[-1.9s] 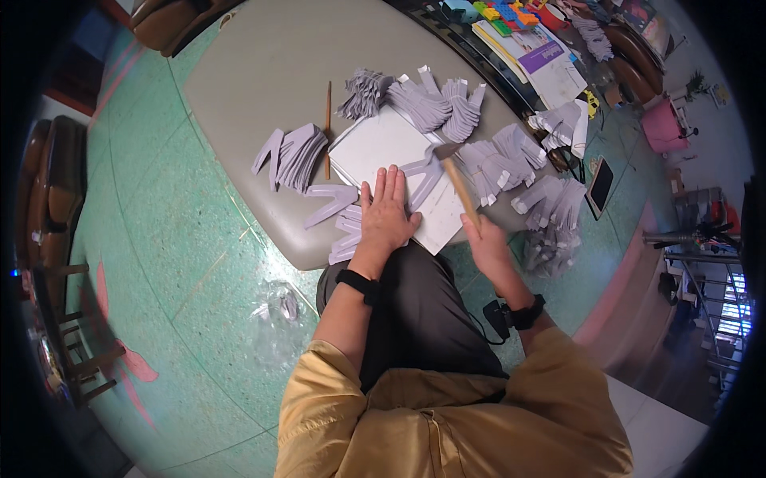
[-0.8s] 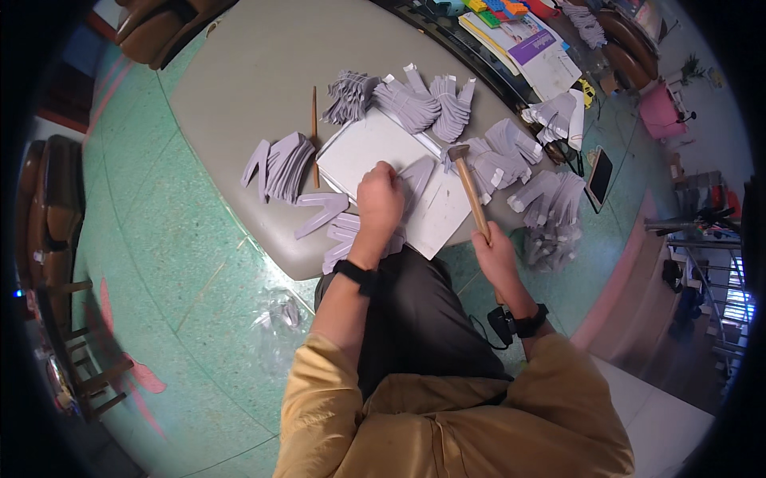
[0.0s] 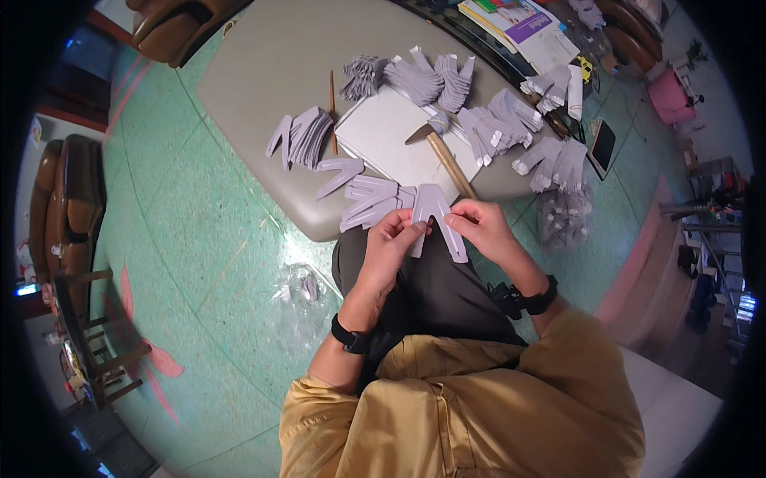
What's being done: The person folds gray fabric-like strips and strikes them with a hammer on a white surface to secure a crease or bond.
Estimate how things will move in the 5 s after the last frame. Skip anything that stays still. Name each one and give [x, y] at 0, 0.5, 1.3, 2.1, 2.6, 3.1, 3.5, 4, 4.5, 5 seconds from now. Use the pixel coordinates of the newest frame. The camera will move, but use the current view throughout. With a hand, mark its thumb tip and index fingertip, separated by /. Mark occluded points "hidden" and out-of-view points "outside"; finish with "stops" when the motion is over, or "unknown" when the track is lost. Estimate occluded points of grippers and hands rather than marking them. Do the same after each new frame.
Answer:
wooden-handled hammer: [449, 163] [449, 163] [449, 163] [453, 171] [459, 160] [461, 155] [446, 160] [441, 162] [432, 153] [429, 155]
gray V-shaped fabric strip: [433, 209] [439, 231] [405, 221] [380, 197] [380, 197] hidden hidden hidden hidden hidden
gray V-shaped fabric strip: [345, 170] [345, 170] [345, 170] [343, 169] [361, 145] [409, 148] [416, 148] [411, 149] stops
left hand: [419, 222]/[423, 217] [435, 235]/[437, 240] [378, 222]/[380, 217] [343, 194]/[339, 186] [351, 174]/[347, 164] [395, 158]/[389, 137] [404, 162]/[395, 142] [397, 164]/[387, 143] [395, 167]/[387, 146] [396, 167]/[382, 141]
right hand: [448, 218]/[448, 218] [447, 234]/[452, 240] [428, 224]/[426, 220] [463, 212]/[475, 205] [463, 195]/[471, 203] [467, 185]/[478, 199] [455, 189]/[466, 201] [450, 188]/[462, 200] [440, 187]/[454, 198] [442, 183]/[456, 194]

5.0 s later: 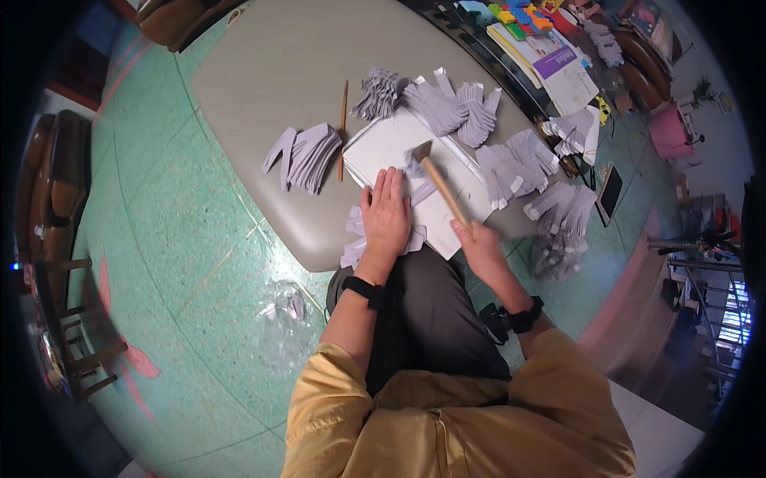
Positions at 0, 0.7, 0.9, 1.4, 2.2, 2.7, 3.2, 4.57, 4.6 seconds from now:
wooden-handled hammer: [445, 192] [452, 202] [454, 202] [453, 203] [461, 208] [453, 214] [459, 213] [448, 212] [449, 211]
left hand: [406, 198]/[395, 169] [413, 205]/[409, 193] [413, 202]/[409, 198] [410, 200]/[407, 198] [410, 200]/[405, 195] [406, 206]/[398, 202] [405, 202]/[400, 200] [415, 228]/[404, 195] [415, 228]/[404, 196]
right hand: [455, 224]/[466, 234] [457, 232]/[465, 241] [456, 233]/[465, 242] [457, 232]/[466, 241] [462, 245]/[470, 252] [460, 243]/[469, 252] [459, 245]/[468, 253] stops

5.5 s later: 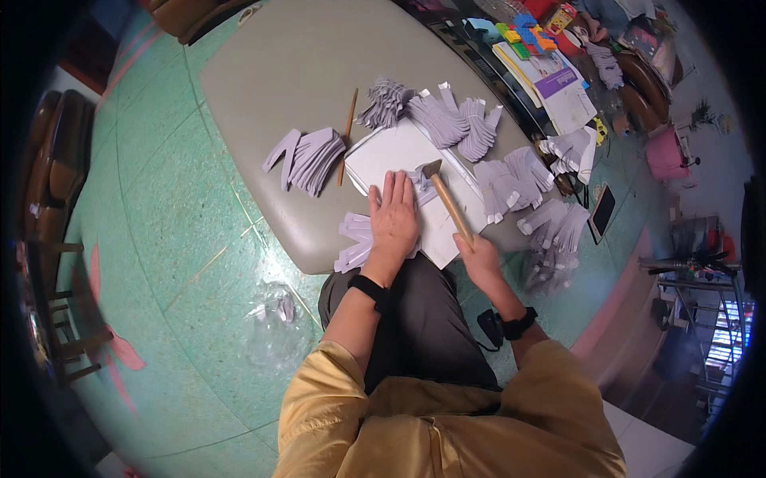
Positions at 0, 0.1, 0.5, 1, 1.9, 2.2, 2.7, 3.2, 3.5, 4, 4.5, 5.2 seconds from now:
wooden-handled hammer: [451, 207] [461, 199] [449, 208] [442, 198] [453, 213] [466, 198] [446, 193] stops
gray V-shaped fabric strip: [424, 184] [430, 182] [425, 182] [428, 181] [427, 181] [431, 185] [423, 212] [422, 292] [433, 306] [442, 312] [437, 311] [417, 262]
left hand: [412, 201]/[406, 175] [413, 202]/[407, 176] [415, 200]/[407, 173] [417, 205]/[397, 171] [418, 202]/[402, 167] [416, 188]/[409, 171] [410, 228]/[408, 226] [449, 316]/[450, 314] [461, 330]/[461, 332] [463, 330]/[462, 333] [464, 322]/[466, 323] [432, 262]/[428, 254]
right hand: [457, 235]/[465, 244] [459, 235]/[468, 243] [455, 234]/[464, 246] [444, 230]/[455, 242] [462, 239]/[468, 248] [471, 231]/[479, 232] [465, 245]/[468, 232] [465, 317]/[469, 309] [477, 334]/[483, 332] [477, 341]/[490, 341] [487, 332]/[484, 324] [457, 270]/[454, 277]

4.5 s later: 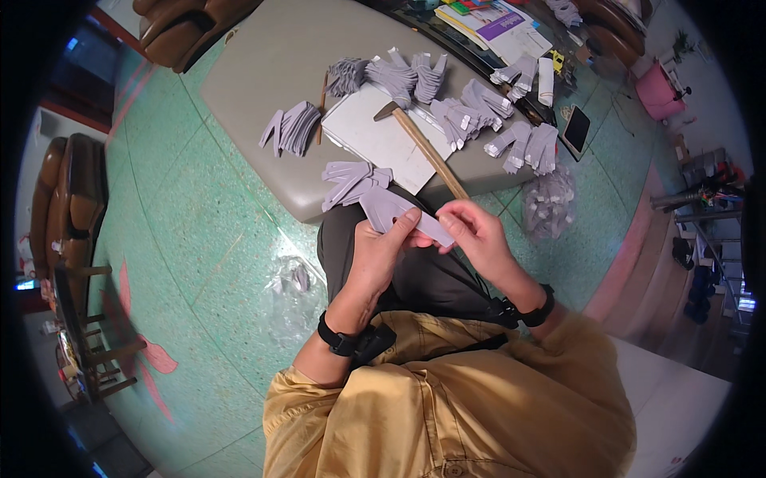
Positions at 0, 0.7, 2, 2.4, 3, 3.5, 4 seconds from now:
wooden-handled hammer: [430, 152] [430, 152] [431, 150] [440, 175] [436, 174] [439, 166] [430, 161]
gray V-shaped fabric strip: [389, 208] [379, 185] [387, 150] [387, 151] [385, 153] [380, 151] [378, 150]
left hand: [413, 211]/[420, 217] [390, 179]/[387, 175] [377, 161]/[383, 146] [373, 160]/[382, 144] [374, 159]/[381, 144] [367, 166]/[370, 146] [365, 166]/[369, 150]
right hand: [442, 222]/[440, 218] [417, 186]/[418, 195] [429, 159]/[440, 152] [427, 170]/[437, 188] [423, 171]/[433, 191] [428, 173]/[444, 180] [422, 169]/[440, 177]

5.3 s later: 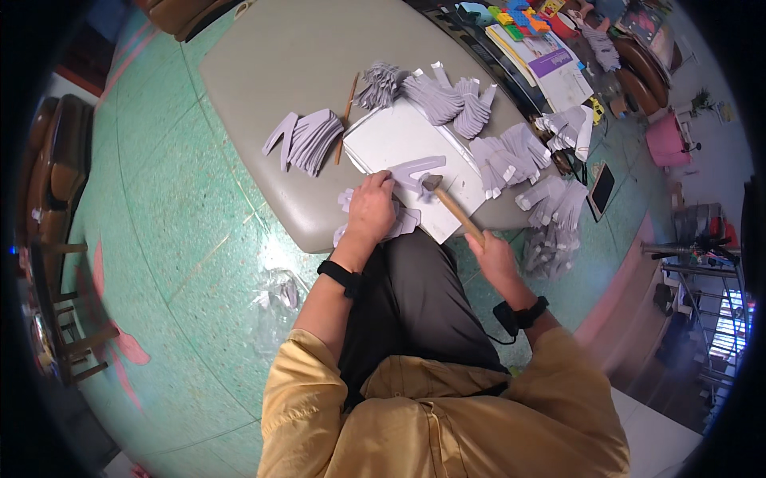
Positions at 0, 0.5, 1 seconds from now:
wooden-handled hammer: [461, 215] [446, 205] [436, 186]
right hand: [469, 235]/[483, 240] [456, 227]/[470, 233] [443, 213]/[457, 221]

